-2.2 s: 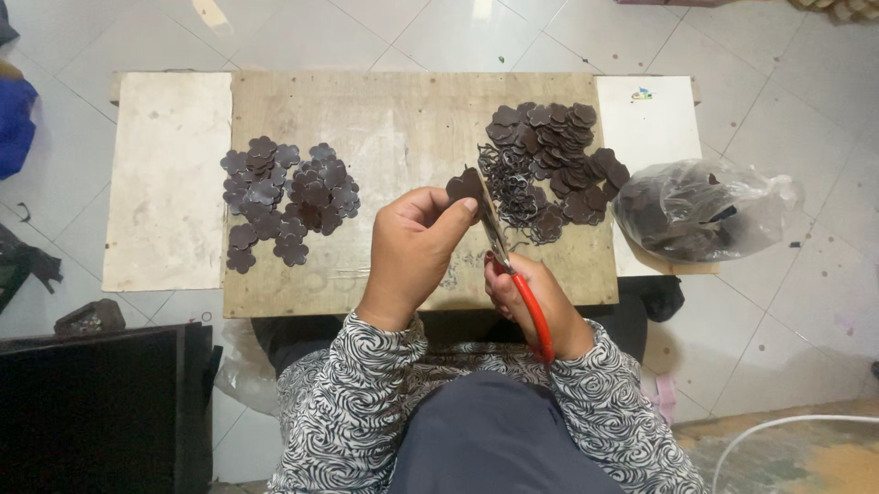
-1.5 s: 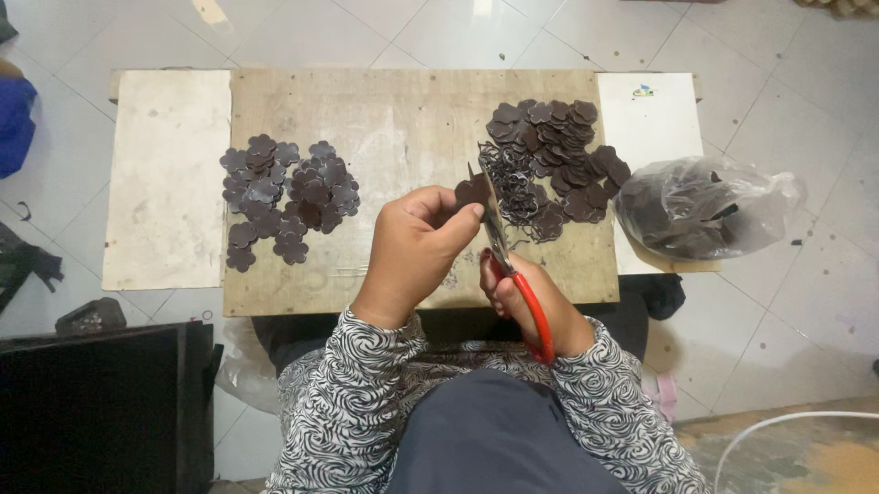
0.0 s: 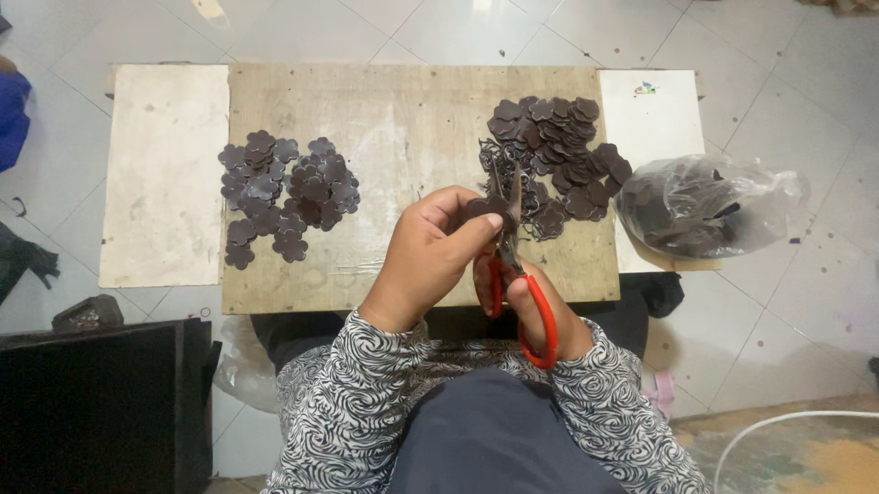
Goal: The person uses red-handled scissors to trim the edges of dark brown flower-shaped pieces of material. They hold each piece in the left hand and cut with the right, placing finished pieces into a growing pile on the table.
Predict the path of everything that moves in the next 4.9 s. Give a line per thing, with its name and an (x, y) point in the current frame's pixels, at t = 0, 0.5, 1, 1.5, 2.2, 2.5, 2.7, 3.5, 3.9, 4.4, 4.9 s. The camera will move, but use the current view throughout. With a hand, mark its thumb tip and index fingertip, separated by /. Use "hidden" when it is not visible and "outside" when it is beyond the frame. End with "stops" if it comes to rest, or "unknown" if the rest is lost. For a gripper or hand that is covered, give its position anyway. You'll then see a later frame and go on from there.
dark brown flower-shaped piece: (486, 214) (484, 215) (487, 213) (471, 211) (470, 213) (471, 213) (472, 213) (472, 212) (471, 202) (460, 209) (459, 210)
left hand: (492, 217)/(494, 223) (488, 220)/(492, 224) (491, 214)/(494, 220) (473, 201)/(480, 210) (477, 204)/(479, 219) (476, 205)/(481, 216) (478, 203)/(484, 215) (480, 205)/(485, 214) (481, 213)/(479, 202) (465, 214)/(465, 218) (463, 214)/(464, 220)
right hand: (524, 284)/(485, 297) (519, 284)/(491, 290) (508, 270)/(490, 281) (507, 278)/(483, 288) (500, 281)/(485, 289) (502, 279)/(484, 289) (508, 280)/(483, 287) (500, 273)/(492, 291) (504, 273)/(490, 281) (501, 283)/(481, 289) (500, 283)/(489, 294)

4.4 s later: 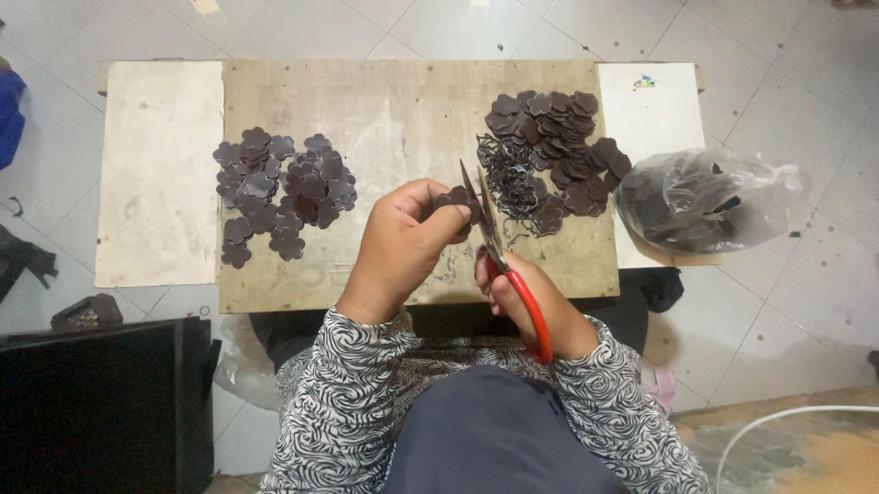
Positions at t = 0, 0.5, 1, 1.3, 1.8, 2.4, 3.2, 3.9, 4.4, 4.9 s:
dark brown flower-shaped piece: (457, 206) (456, 206) (467, 191) (468, 192) (468, 193) (467, 191) (469, 192) (467, 191) (465, 191) (471, 197)
left hand: (462, 210)/(463, 215) (461, 211)/(461, 217) (471, 195)/(475, 194) (474, 197)/(477, 199) (477, 198)/(476, 204) (472, 197)/(476, 196) (476, 202)/(480, 210) (472, 201)/(476, 207) (469, 199)/(475, 206) (474, 207)/(471, 223)
right hand: (499, 280)/(480, 286) (498, 280)/(488, 291) (503, 277)/(482, 285) (502, 277)/(482, 283) (499, 275)/(489, 287) (498, 268)/(491, 287) (504, 274)/(497, 289) (505, 275)/(500, 292) (503, 271)/(498, 293) (505, 278)/(488, 287)

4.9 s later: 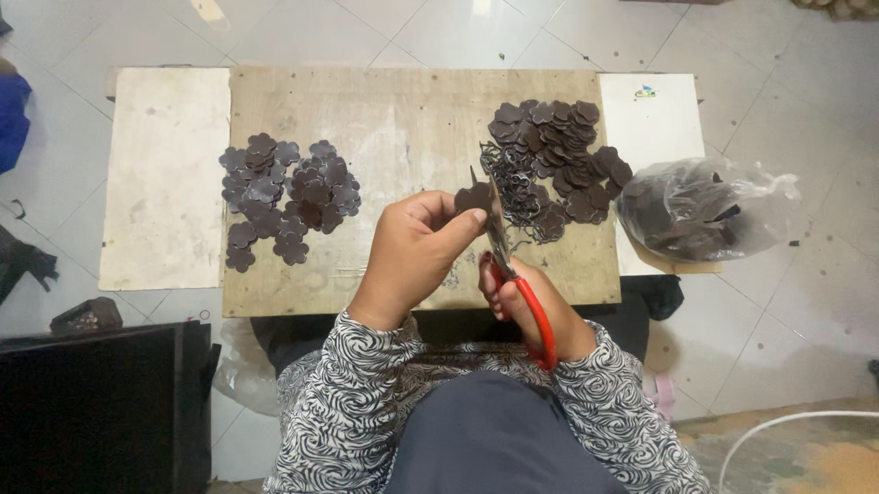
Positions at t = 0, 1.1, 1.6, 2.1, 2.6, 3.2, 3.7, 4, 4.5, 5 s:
dark brown flower-shaped piece: (475, 203) (481, 204) (477, 204) (482, 212) (486, 219) (489, 222) (495, 229) (493, 229) stops
left hand: (477, 213)/(474, 229) (483, 215)/(483, 226) (480, 215)/(482, 214) (483, 221)/(486, 223) (484, 223)/(487, 222) (486, 225)/(490, 222) (495, 234)/(498, 233) (493, 234)/(498, 233) (492, 230)/(497, 231) (483, 222)/(490, 227)
right hand: (508, 284)/(490, 293) (511, 284)/(493, 292) (503, 284)/(491, 295) (510, 287)/(490, 294) (516, 290)/(486, 294) (520, 293)/(485, 286) (527, 296)/(486, 297) (529, 299)/(490, 300) (517, 292)/(497, 293) (513, 284)/(494, 290)

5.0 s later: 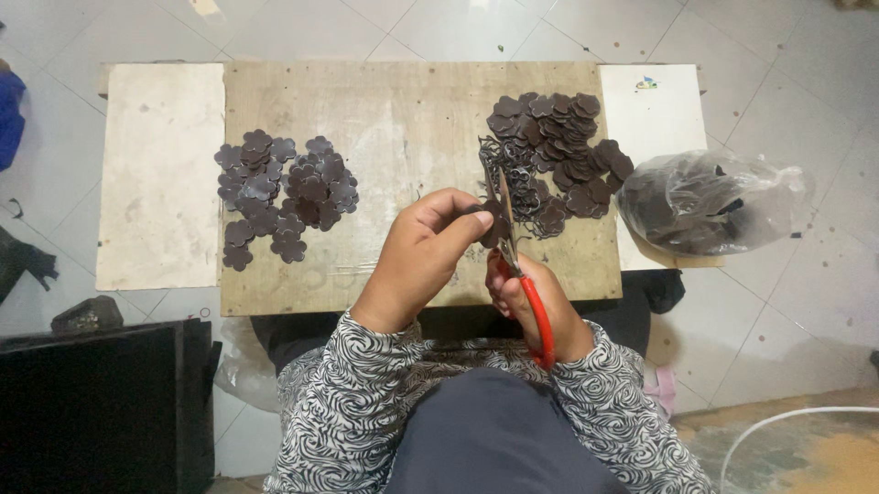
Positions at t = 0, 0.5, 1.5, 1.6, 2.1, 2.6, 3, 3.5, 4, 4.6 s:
dark brown flower-shaped piece: (488, 222) (480, 220) (474, 215) (474, 215) (476, 217) (474, 217) (472, 216) (467, 218) (459, 215) (476, 197)
left hand: (482, 219)/(489, 223) (478, 214)/(482, 220) (473, 212)/(476, 214) (475, 213)/(478, 215) (477, 215)/(479, 218) (476, 214)/(478, 218) (472, 214)/(475, 218) (466, 213)/(471, 218) (462, 209)/(465, 213) (476, 212)/(474, 196)

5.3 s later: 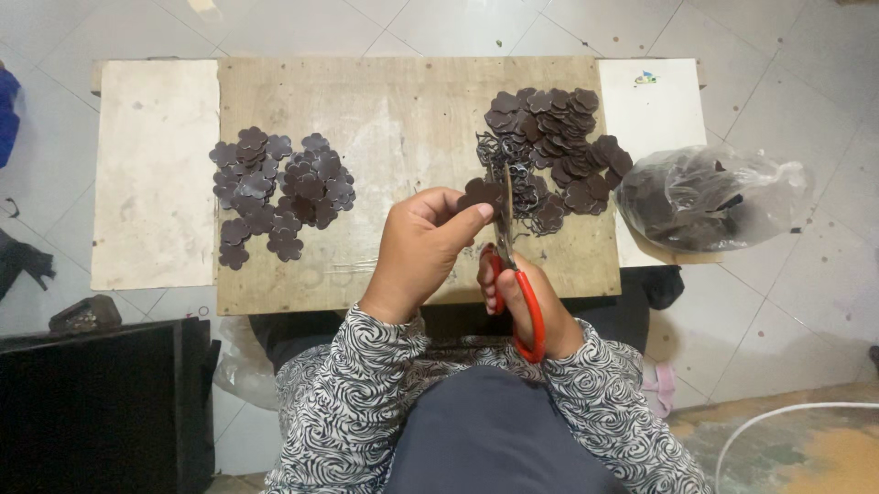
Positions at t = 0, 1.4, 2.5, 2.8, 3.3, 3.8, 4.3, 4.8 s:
dark brown flower-shaped piece: (479, 199) (472, 194) (474, 198) (472, 198) (477, 209) (483, 216) stops

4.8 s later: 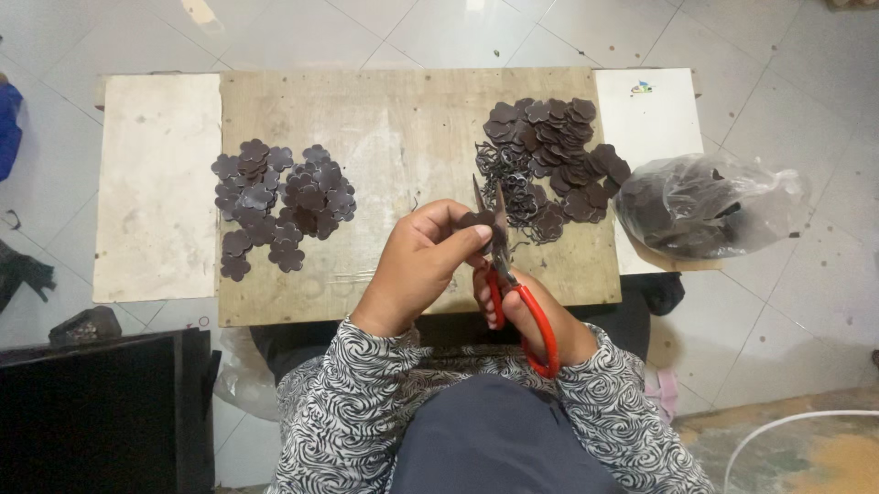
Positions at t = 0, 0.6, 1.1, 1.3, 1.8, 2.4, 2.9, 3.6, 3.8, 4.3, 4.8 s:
dark brown flower-shaped piece: (479, 228) (486, 225) (488, 223) (486, 222) (481, 225) (469, 222) (461, 217) (459, 211) (456, 210) (463, 218) (459, 230)
left hand: (482, 229)/(486, 235) (489, 229)/(486, 235) (495, 226)/(490, 232) (491, 225)/(490, 228) (483, 222)/(487, 225) (468, 217)/(472, 221) (463, 215)/(466, 216) (464, 212)/(469, 216) (463, 210)/(465, 216) (462, 220)/(471, 224) (463, 234)/(467, 239)
right hand: (514, 295)/(486, 303) (506, 280)/(487, 292) (503, 276)/(490, 294) (505, 275)/(490, 293) (504, 277)/(492, 298) (500, 281)/(493, 303) (495, 279)/(491, 304) (494, 279)/(490, 305) (494, 278)/(488, 305) (493, 298)/(474, 298) (500, 304)/(476, 306)

